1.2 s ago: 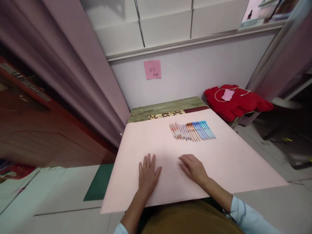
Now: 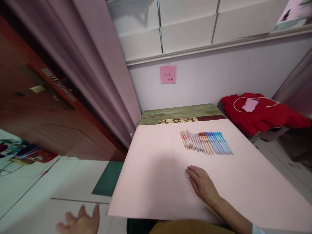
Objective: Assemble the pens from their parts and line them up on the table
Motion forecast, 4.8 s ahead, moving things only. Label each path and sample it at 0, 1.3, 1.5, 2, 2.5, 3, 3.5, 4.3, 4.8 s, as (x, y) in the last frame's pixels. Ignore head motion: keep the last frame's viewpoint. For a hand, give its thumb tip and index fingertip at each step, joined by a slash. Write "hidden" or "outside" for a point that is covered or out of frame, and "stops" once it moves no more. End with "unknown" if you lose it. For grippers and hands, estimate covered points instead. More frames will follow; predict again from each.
bunch of pink and white pens: (192, 141) (192, 141) (192, 141) (192, 141) (190, 136) (188, 136) (182, 147) (181, 153) (178, 152)
right hand: (192, 178)/(186, 170) (204, 131)/(208, 117) (206, 140)/(207, 137) (190, 136)/(199, 131) (185, 136)/(197, 129) (183, 137)/(191, 129) (178, 151)/(176, 141) (186, 151)/(186, 145) (182, 163)/(182, 161)

